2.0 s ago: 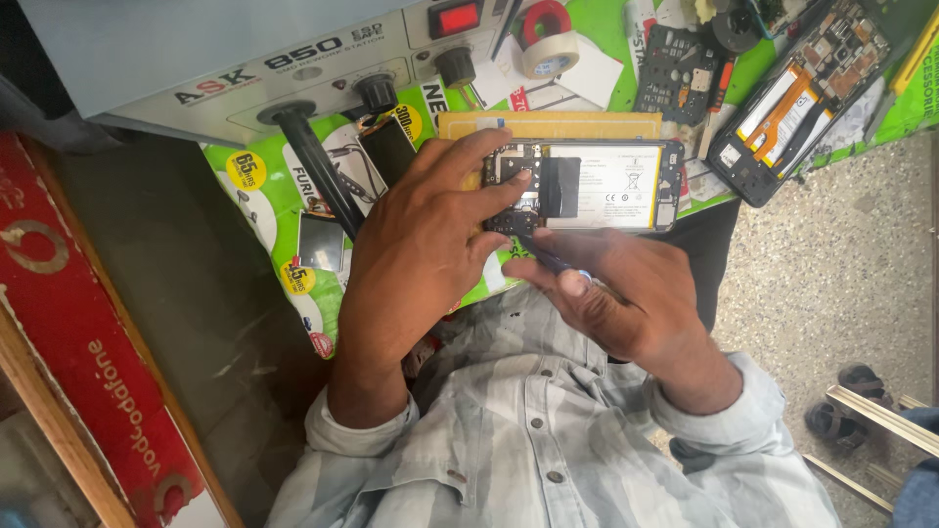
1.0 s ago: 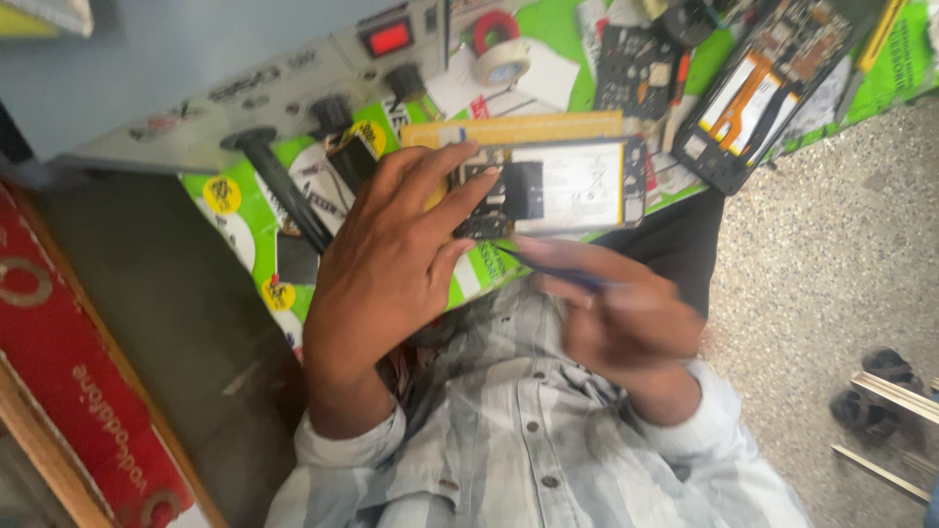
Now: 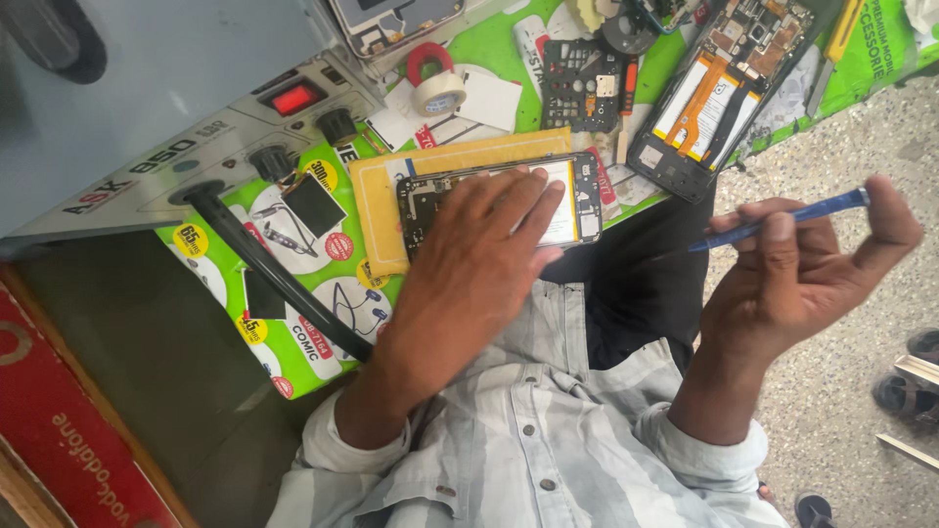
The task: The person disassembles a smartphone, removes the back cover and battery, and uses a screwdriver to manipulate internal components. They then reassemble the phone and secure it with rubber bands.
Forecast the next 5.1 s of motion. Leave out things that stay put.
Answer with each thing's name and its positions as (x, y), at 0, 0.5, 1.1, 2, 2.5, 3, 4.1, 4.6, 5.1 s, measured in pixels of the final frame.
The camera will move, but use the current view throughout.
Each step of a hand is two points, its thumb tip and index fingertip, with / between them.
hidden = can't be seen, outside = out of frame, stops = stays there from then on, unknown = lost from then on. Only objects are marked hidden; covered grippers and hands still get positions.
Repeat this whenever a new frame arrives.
opened smartphone with white battery: (499, 208) (500, 198) (497, 218) (508, 209) (507, 212) (509, 213) (495, 222) (489, 226) (465, 237)
blue precision screwdriver: (770, 224) (743, 242) (693, 249) (713, 259) (675, 256) (686, 257) hidden hidden hidden
left hand: (555, 261)/(555, 190) (579, 251)/(576, 160) (592, 263)/(584, 156) (578, 187)/(591, 167) (576, 189)/(584, 173) (556, 186)/(546, 196) (547, 253)/(552, 186) (573, 272)/(556, 209) (514, 312)/(543, 267)
right hand: (783, 211)/(868, 203) (752, 229)/(817, 217) (700, 225)/(744, 199) (722, 236)/(767, 208) (678, 234)/(716, 196) (690, 231)/(728, 200) unknown

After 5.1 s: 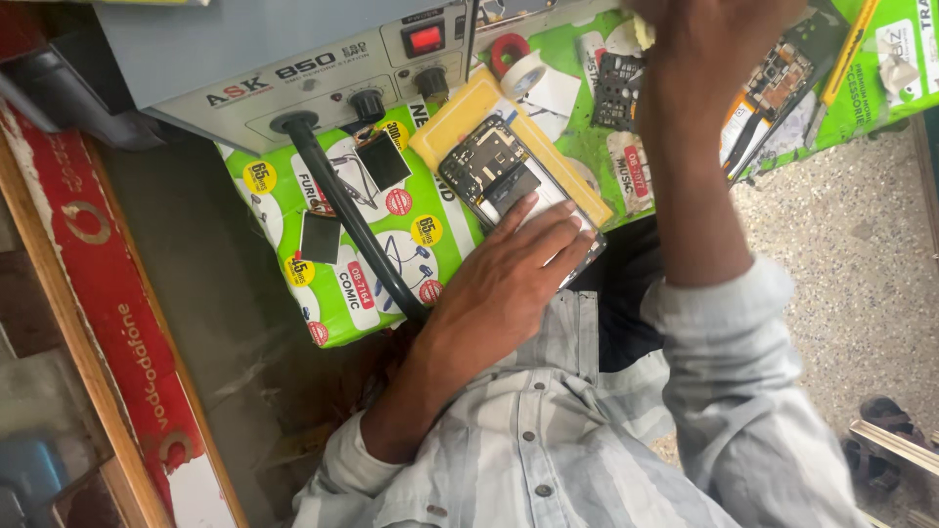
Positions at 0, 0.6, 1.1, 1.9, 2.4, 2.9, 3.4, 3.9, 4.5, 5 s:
blue precision screwdriver: hidden (539, 97) (536, 93) (511, 120) (514, 118) (515, 118) (515, 120) (512, 121) (505, 207) (503, 185)
left hand: (551, 279)/(587, 235) (565, 297)/(583, 253) (563, 293)/(581, 254) (560, 294)/(580, 253) (562, 294)/(579, 253) (561, 291)/(580, 252) (561, 292)/(580, 253) (560, 292)/(578, 252) (567, 298)/(569, 275) (564, 299)/(582, 261)
right hand: outside (527, 92)/(593, 39) (525, 89)/(589, 45) (500, 121)/(552, 66) (504, 116)/(561, 56) (505, 113)/(561, 63) (504, 119)/(558, 69) (499, 138)/(549, 86) (490, 217)/(503, 199) (514, 189)/(498, 168)

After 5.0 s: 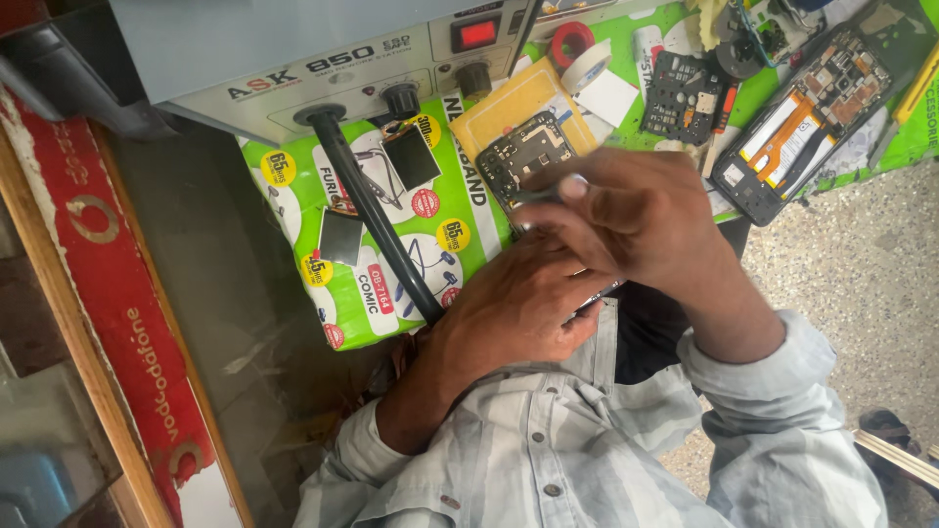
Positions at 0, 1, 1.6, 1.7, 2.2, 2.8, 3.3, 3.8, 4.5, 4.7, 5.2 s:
opened smartphone with white battery: (549, 204) (550, 209) (548, 210) (544, 205) (554, 209) (579, 214) (614, 223) (625, 234) (750, 213) (759, 195) (720, 175)
blue precision screwdriver: (544, 194) (548, 199) (519, 178) (511, 184) (719, 151) (687, 223) (713, 228) (729, 246) (850, 254) (832, 238) (771, 197)
left hand: (594, 313)/(616, 275) (590, 315)/(616, 269) (617, 305)/(590, 231) (619, 307)/(583, 223) (588, 287)/(573, 245) (563, 266)/(492, 184) (535, 211)/(571, 200) (529, 187)/(572, 188) (673, 236)/(666, 169) (731, 192)/(740, 132) (703, 175)/(704, 110)
right hand: (555, 198)/(541, 176) (558, 201)/(553, 213) (538, 187)/(557, 158) (539, 204)/(549, 181) (685, 145)/(694, 99) (555, 273)/(636, 211) (572, 296)/(666, 221) (584, 302)/(671, 237) (665, 285)/(780, 231) (703, 268)/(768, 226) (718, 223)/(728, 213)

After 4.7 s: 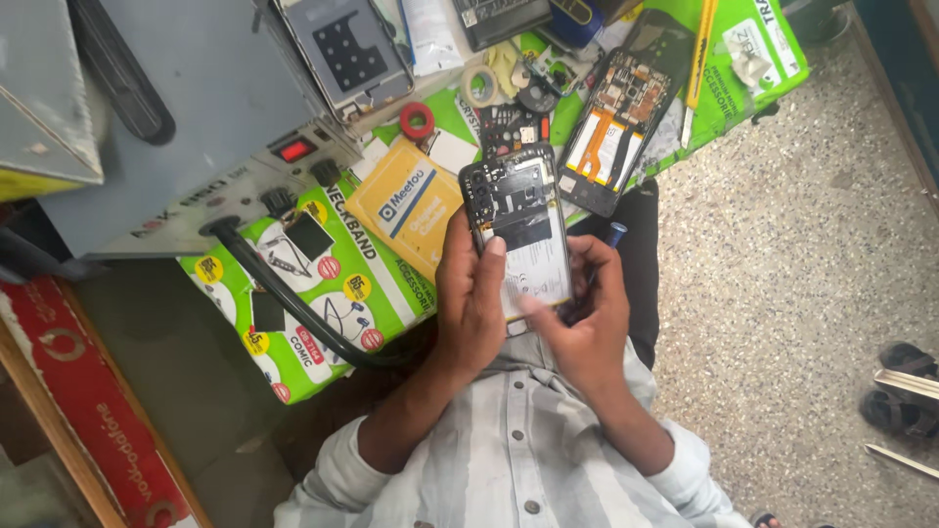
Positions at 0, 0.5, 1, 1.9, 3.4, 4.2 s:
opened smartphone with white battery: (518, 238) (492, 229) (368, 187) (403, 233) (396, 226) (391, 238)
blue precision screwdriver: (610, 242) (561, 219) outside hidden (529, 90) (481, 134)
left hand: (499, 240)/(500, 191) (481, 231)/(480, 177) (395, 229)/(411, 153) (403, 266)/(452, 205) (412, 249)/(434, 157) (401, 228)/(427, 161)
right hand: (523, 291)/(567, 243) (527, 253)/(537, 241) (458, 69)/(470, 67) outside (557, 85)/(584, 27) (449, 152)/(540, 124)

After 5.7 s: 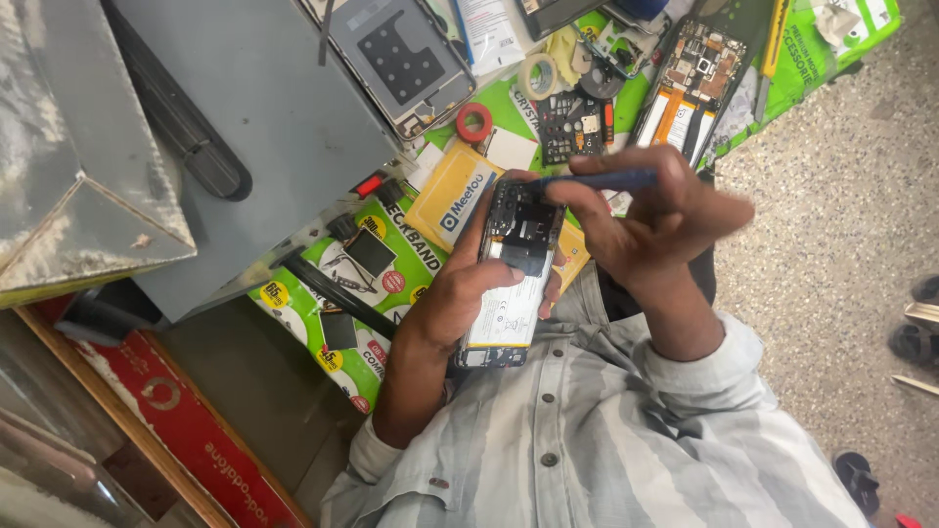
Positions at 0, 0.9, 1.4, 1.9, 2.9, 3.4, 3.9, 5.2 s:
opened smartphone with white battery: (511, 273) (506, 264) (528, 273) (504, 274) (512, 264) (512, 264) (512, 264) (529, 254)
blue precision screwdriver: (599, 180) (704, 33) (683, 91) stops
light blue phone back cover: (393, 47) (393, 47) (433, 56) (500, 127) (626, 260) (646, 241) (618, 221) (602, 224)
left hand: (511, 282)/(528, 182) (506, 274)/(505, 162) (528, 267)/(520, 213) (512, 273)/(443, 231) (611, 265)/(584, 235) (635, 268)/(611, 237) (616, 246)/(587, 218) (558, 268)/(530, 241)
right hand: (558, 192)/(682, 170) (680, 31)/(696, 44) (464, 39)/(491, 33) unknown

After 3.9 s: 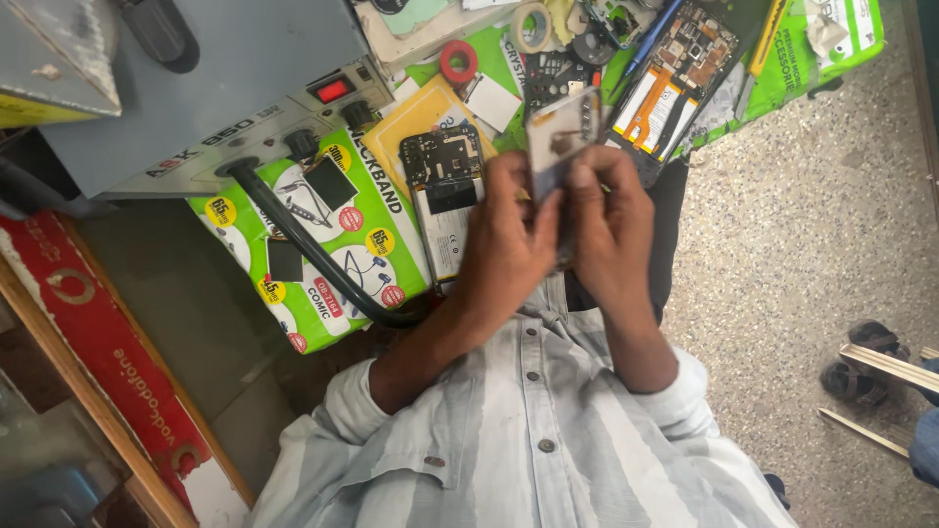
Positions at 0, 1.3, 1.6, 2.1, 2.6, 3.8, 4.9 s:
opened smartphone with white battery: (452, 205) (467, 187) (481, 192) (486, 185) (486, 184) (484, 203) (612, 195)
light blue phone back cover: (565, 164) (556, 167) (552, 165) (558, 161) (551, 159) (571, 177) (618, 191)
left hand: (559, 191)/(531, 155) (493, 203)/(468, 171) (503, 207)/(482, 174) (509, 197)/(486, 174) (510, 193)/(485, 170) (505, 202)/(473, 142) (612, 222)/(641, 120)
right hand: (579, 165)/(571, 171) (546, 159)/(546, 160) (523, 159)/(513, 163) (513, 157)/(510, 160) (516, 165)/(509, 156) (597, 246)/(602, 223) (584, 292)/(612, 249)

